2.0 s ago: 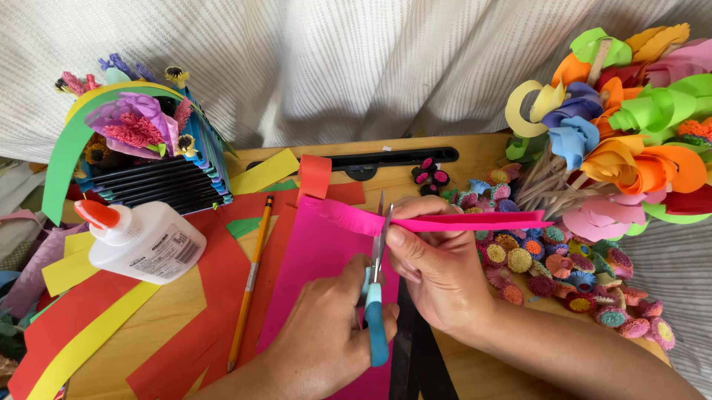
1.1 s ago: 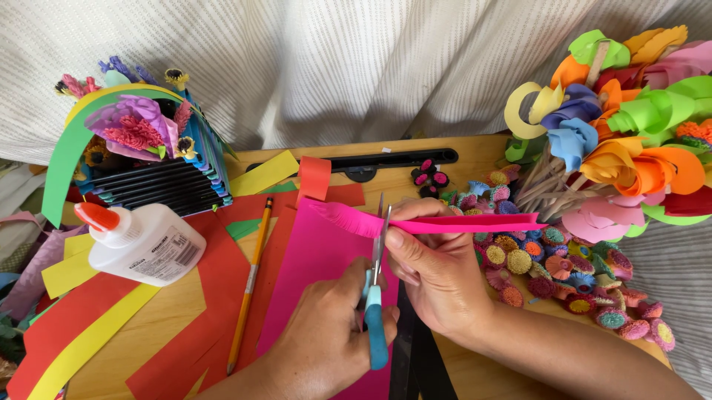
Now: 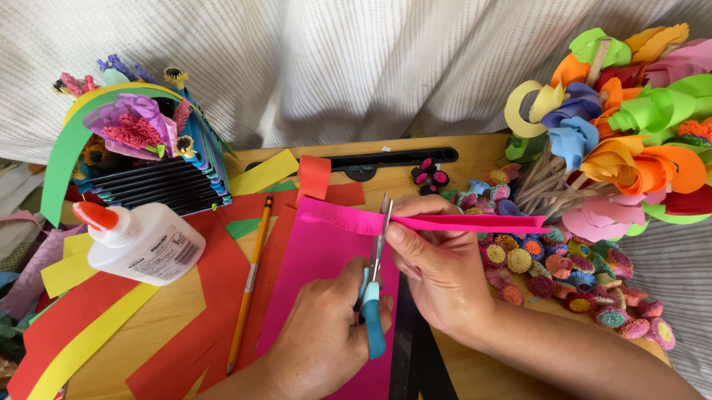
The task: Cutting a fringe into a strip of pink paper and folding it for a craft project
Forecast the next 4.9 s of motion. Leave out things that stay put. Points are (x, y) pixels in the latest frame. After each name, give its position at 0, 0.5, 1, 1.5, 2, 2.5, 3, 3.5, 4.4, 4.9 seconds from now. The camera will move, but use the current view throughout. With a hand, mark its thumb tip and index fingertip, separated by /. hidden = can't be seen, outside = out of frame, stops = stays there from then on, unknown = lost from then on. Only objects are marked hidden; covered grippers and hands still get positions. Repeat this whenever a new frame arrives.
folded pink paper strip: (423, 223) (422, 223) (422, 225) (421, 225) (453, 187) (455, 169) (455, 178) (439, 200) (455, 200) (445, 212)
blue-handled scissors: (373, 277) (373, 276) (375, 281) (375, 280) (374, 281) (339, 312) (334, 318) stops
left hand: (387, 308)/(370, 297) (388, 310)/(366, 296) (394, 310)/(376, 294) (398, 313)/(378, 301) (408, 324)/(390, 287) (289, 335)/(335, 256) (305, 332)/(341, 272) (316, 214)/(337, 203) (326, 246)/(314, 200) (331, 245)/(312, 204)
right hand: (391, 233)/(399, 218) (393, 233)/(400, 220) (392, 236)/(399, 221) (392, 237)/(397, 220) (436, 192)/(431, 184) (442, 171)/(435, 166) (428, 185)/(423, 163) (410, 212)/(411, 197) (428, 200)/(434, 189) (419, 220)/(415, 193)

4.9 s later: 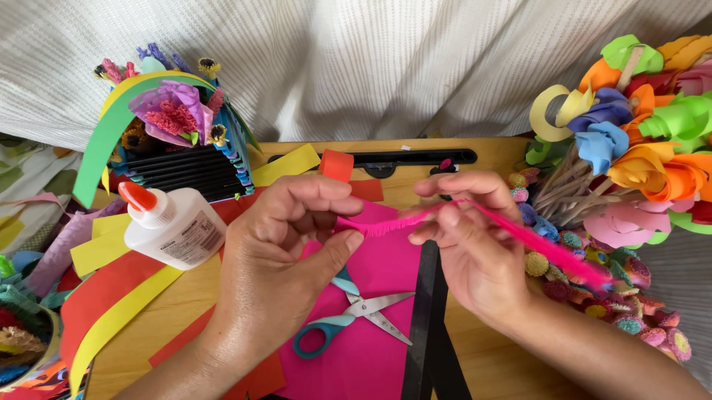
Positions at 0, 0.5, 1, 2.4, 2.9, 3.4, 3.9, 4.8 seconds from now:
folded pink paper strip: (476, 208) (468, 232) (471, 226) (473, 253) (465, 255) (470, 267) (462, 251) (454, 240)
left hand: (361, 235)/(345, 194) (366, 242)/(356, 206) (361, 235)/(353, 198) (366, 241)/(362, 209) (376, 251)/(368, 211) (378, 253)/(372, 214) (365, 245)/(361, 206) (350, 234)/(344, 194)
right hand: (447, 215)/(444, 188) (412, 236)/(410, 226) (416, 227)/(418, 216) (414, 239)/(409, 226) (404, 244)/(402, 238) (391, 261)/(396, 244) (406, 247)/(404, 232) (416, 239)/(414, 227)

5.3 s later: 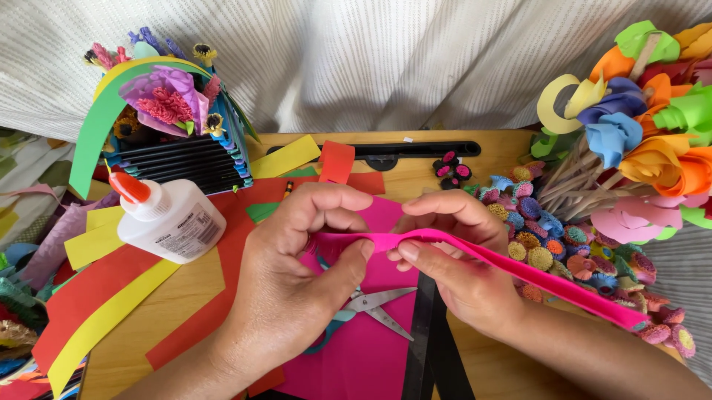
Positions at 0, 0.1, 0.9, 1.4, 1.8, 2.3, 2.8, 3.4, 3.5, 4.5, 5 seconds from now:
folded pink paper strip: (469, 249) (470, 249) (472, 249) (476, 253) (498, 238) (530, 243) (529, 239) (522, 245) (523, 248) (516, 251) (510, 253)
left hand: (368, 243)/(365, 204) (371, 241)/(365, 204) (371, 242)/(365, 199) (380, 243)/(370, 202) (396, 207)/(400, 171) (413, 208)/(414, 167) (409, 216)/(407, 166) (407, 213)/(419, 190) (405, 200)/(421, 201) (402, 222)/(415, 193) (409, 224)/(410, 193)
right hand: (403, 250)/(408, 212) (402, 249)/(408, 214) (407, 244)/(410, 215) (412, 235)/(406, 225) (446, 215)/(433, 202) (441, 219)/(450, 203) (449, 214)/(451, 199) (437, 219)/(438, 206) (436, 220)/(437, 203) (435, 227)/(434, 210) (423, 233)/(429, 213)

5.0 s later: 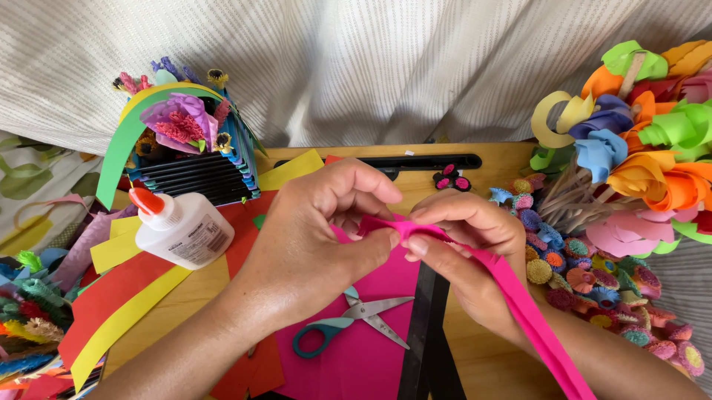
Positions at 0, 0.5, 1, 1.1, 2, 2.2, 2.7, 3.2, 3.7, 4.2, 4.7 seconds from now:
folded pink paper strip: (494, 262) (490, 252) (497, 242) (497, 247) (480, 234) (476, 233) (464, 225) (460, 227) (468, 212) (460, 211) (462, 207)
left hand: (399, 233)/(399, 204) (395, 229)/(401, 205) (400, 220)/(395, 211) (410, 227)/(404, 218) (396, 225)/(394, 214) (392, 221)/(395, 210) (403, 226)/(404, 228) (387, 224)/(393, 215) (385, 295)/(374, 300) (319, 328)/(335, 319) (336, 309)/(339, 317)
right hand: (413, 242)/(418, 223) (421, 231)/(424, 218) (433, 224)/(429, 212) (427, 226)/(424, 214) (414, 234)/(422, 211) (417, 232)/(420, 209) (426, 224)/(426, 209) (434, 227)/(425, 209) (433, 211)/(433, 198) (436, 207)/(431, 199) (440, 203)/(435, 196)

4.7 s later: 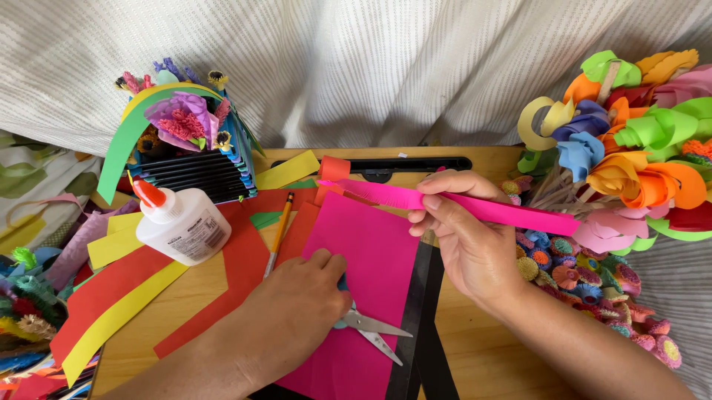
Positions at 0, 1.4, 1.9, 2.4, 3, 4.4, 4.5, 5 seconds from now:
folded pink paper strip: (451, 203) (450, 214) (431, 219) (429, 226) stops
blue-handled scissors: (349, 318) (375, 253) (359, 255) (360, 253) (362, 255) (364, 260) stops
left hand: (330, 305)/(333, 313) (372, 301)/(387, 262) (367, 309)/(386, 250) (368, 310)/(387, 255) (367, 308)/(381, 273) (374, 313)/(379, 285) (373, 312)/(378, 288) (373, 305)/(376, 289)
right hand: (430, 200)/(425, 193) (419, 212)/(422, 199) (407, 222)/(414, 207) (402, 230)/(411, 219) stops

